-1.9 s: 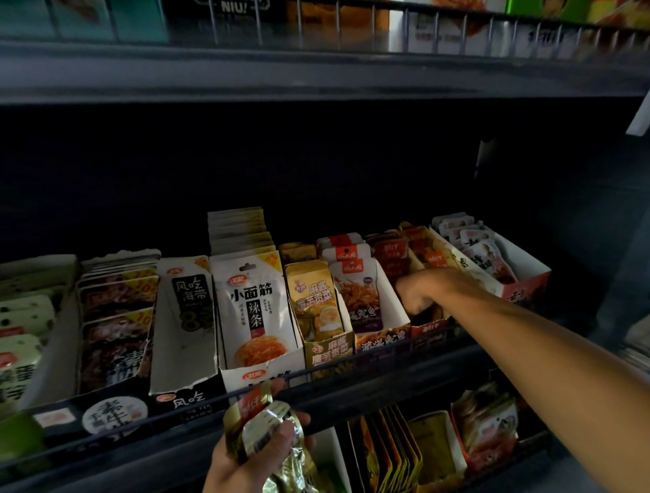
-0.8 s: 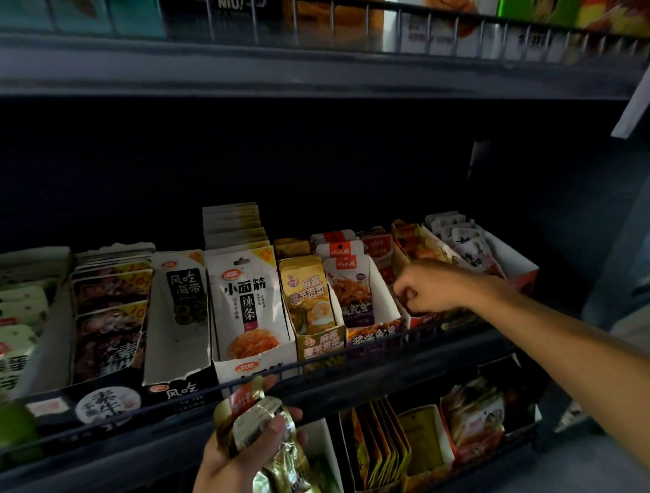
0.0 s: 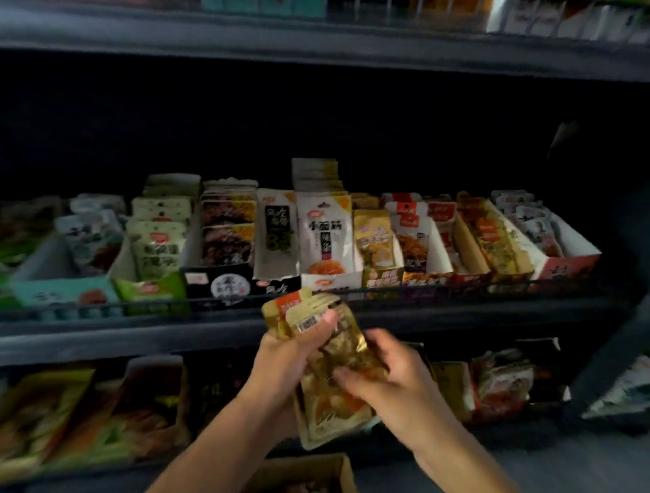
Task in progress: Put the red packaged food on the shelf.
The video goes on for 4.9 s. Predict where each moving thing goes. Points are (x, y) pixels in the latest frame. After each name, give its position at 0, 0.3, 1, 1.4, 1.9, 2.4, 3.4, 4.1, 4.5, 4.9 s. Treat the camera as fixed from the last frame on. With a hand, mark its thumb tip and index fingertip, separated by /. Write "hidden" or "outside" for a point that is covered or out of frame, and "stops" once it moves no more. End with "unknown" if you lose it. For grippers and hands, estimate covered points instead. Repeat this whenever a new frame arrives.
bunch of gold snack packets: (323, 366) (270, 388) (238, 395) (247, 396) (242, 398) (316, 328) (516, 218) (500, 228) (507, 239) (515, 244)
left hand: (328, 316)/(341, 320) (284, 366)/(290, 351) (260, 371)/(270, 375) (251, 379)/(270, 380) (271, 384)/(277, 372) (328, 290)/(324, 280) (502, 293)/(522, 263) (501, 295)/(524, 266) (506, 233)/(491, 204) (506, 255)/(507, 220)
right hand: (333, 367)/(338, 342) (308, 373)/(305, 357) (286, 367)/(283, 354) (302, 380)/(280, 369) (294, 355)/(287, 324) (331, 315)/(320, 297) (499, 227)/(511, 196) (520, 248)/(521, 241) (508, 275)/(502, 274) (503, 283)/(497, 289)

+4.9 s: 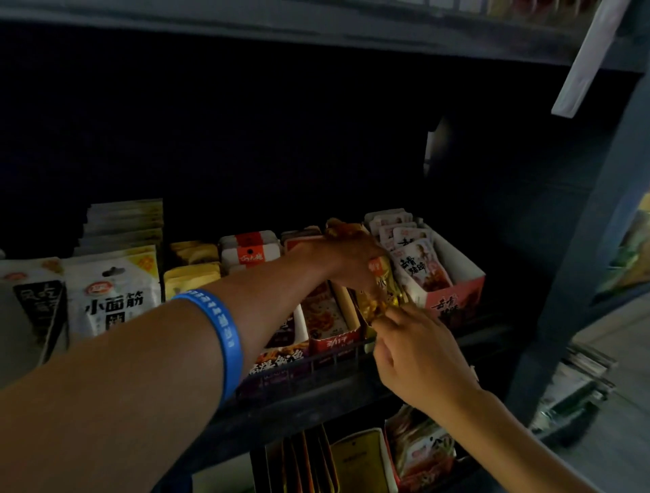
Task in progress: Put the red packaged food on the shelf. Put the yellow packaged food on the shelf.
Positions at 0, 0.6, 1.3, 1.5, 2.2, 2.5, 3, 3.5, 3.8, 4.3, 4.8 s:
bunch of gold snack packets: (382, 285) (366, 280) (372, 276) (374, 277) (368, 279) (374, 283) (355, 309) hidden hidden hidden hidden
left hand: (385, 294)/(384, 247) (387, 291)/(370, 239) (388, 282)/(365, 225) (378, 286)/(367, 231) (372, 263)/(355, 232) (374, 270)/(358, 230) (263, 353)/(246, 264) outside outside outside outside
right hand: (378, 340)/(378, 344) (365, 349)/(379, 339) (359, 354)/(366, 342) (358, 353)/(363, 337) (383, 343)/(389, 324) (386, 344)/(386, 315) (281, 451)/(298, 349) outside outside outside outside

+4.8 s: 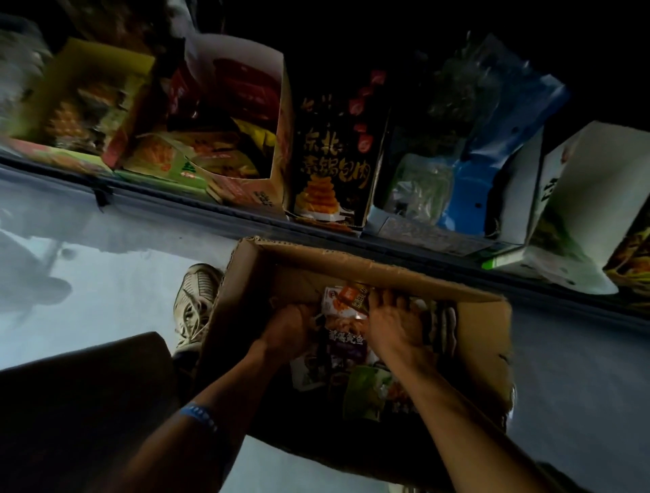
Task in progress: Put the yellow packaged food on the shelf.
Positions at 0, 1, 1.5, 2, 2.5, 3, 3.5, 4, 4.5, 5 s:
white and purple squid snack packets: (345, 325) (347, 323) (374, 332) (376, 341) (391, 334) (363, 335) (305, 332) (288, 350) (267, 288) (433, 275)
yellow konjac snack packet: hidden hidden hidden hidden hidden hidden (377, 320) (337, 258) (378, 187) (494, 165)
left hand: (317, 326)/(312, 308) (350, 355)/(360, 341) (369, 335)/(363, 304) (360, 343)/(360, 336) (376, 350)/(377, 309) (366, 354)/(367, 327) (328, 332)/(329, 301) (277, 313)/(283, 259) (357, 341)/(351, 267) unknown
right hand: (370, 316)/(378, 291) (415, 384)/(416, 346) (395, 401)/(387, 384) (392, 402)/(393, 390) (388, 400)/(390, 391) (394, 388)/(389, 389) (397, 333)/(376, 319) (466, 330)/(442, 281) outside/(523, 361) unknown

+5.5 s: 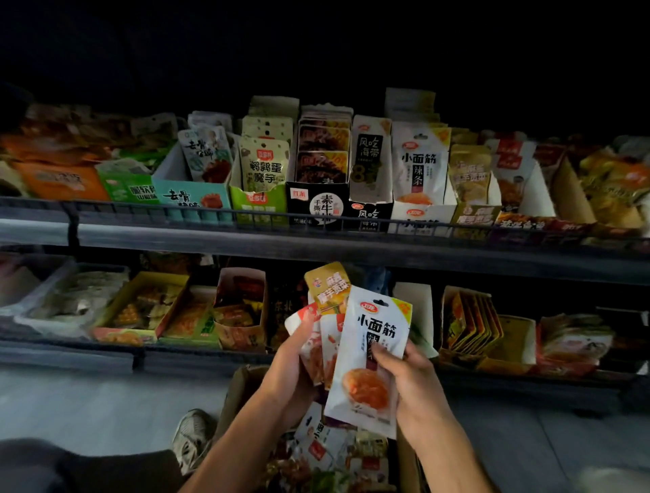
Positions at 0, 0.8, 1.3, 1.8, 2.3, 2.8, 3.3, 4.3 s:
white and purple squid snack packets: (318, 351) (338, 248) (348, 238) (344, 235) (361, 246) (380, 212) (401, 204) (548, 153)
yellow konjac snack packet: (329, 290) (313, 170) (324, 158) (319, 159) (285, 205) (296, 219) (317, 236) (425, 215)
white gluten strip packet: (370, 360) (466, 108) (422, 165) (441, 143) stops
left hand: (326, 324)/(347, 329) (337, 219)/(325, 206) (347, 208)/(333, 197) (332, 186)/(338, 190) (289, 182)/(306, 183) (309, 195)/(320, 198) (337, 212)/(345, 205) (453, 200)/(459, 196)
right hand: (369, 349)/(367, 335) (457, 140)/(470, 122) (435, 167)/(441, 152) (336, 227)/(351, 186) (354, 247)/(350, 228) (380, 210)/(376, 199) (394, 203)/(400, 185) (547, 164)/(558, 144)

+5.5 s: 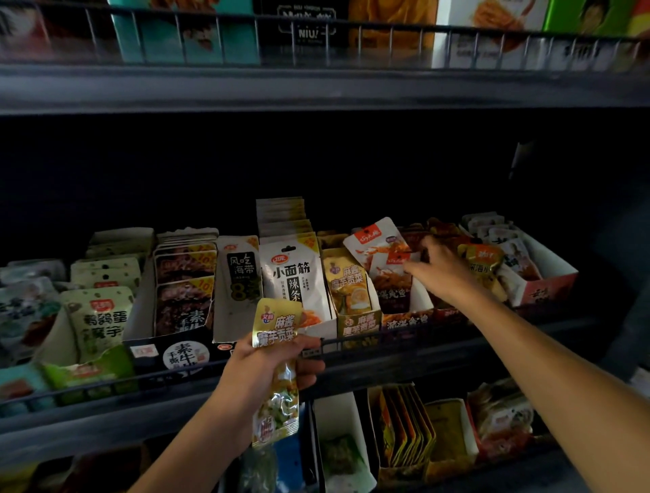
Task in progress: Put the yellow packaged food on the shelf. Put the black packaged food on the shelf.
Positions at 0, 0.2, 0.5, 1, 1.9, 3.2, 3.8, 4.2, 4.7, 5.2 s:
yellow konjac snack packet: (276, 369) (275, 370) (279, 370) (284, 373) (257, 380) hidden hidden hidden hidden hidden
left hand: (301, 342)/(310, 336) (301, 341)/(310, 338) (305, 340)/(314, 334) (311, 344)/(319, 333) (271, 363)/(272, 344) outside outside outside outside outside
right hand: (402, 262)/(413, 249) (405, 261)/(411, 249) (396, 260)/(402, 254) (389, 295)/(393, 297) (387, 286)/(380, 266) outside outside outside outside outside

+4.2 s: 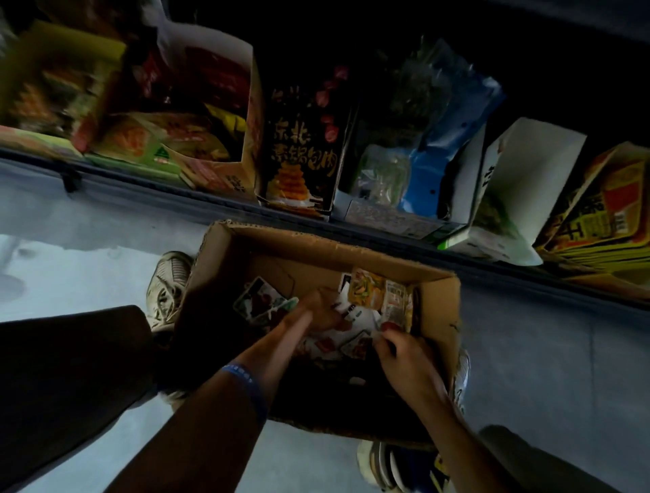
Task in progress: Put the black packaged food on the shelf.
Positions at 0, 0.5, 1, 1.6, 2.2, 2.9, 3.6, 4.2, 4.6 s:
white gluten strip packet: (348, 320) (310, 325) (350, 345) (368, 347) outside stops
bunch of black snack packets: (315, 341) (320, 286) (322, 366) (303, 350) (248, 321) (262, 304) (302, 339) (320, 267) (316, 264)
white and black kelp packet: hidden hidden (297, 288) (315, 267) hidden hidden hidden hidden hidden
left hand: (351, 323)/(345, 311) (289, 286)/(285, 270) (313, 325)/(318, 258) (309, 352)/(318, 310) (240, 335)/(244, 299) (260, 318)/(254, 268) (316, 239)/(393, 296) (288, 188)/(270, 150) (246, 166)/(270, 149)
right hand: (377, 334)/(376, 343) (336, 306)/(377, 231) (366, 302)/(381, 265) (372, 311)/(368, 291) (384, 300)/(394, 300) (404, 280)/(408, 271) (345, 260)/(333, 258) (343, 242)/(348, 189) (347, 255)/(356, 207)

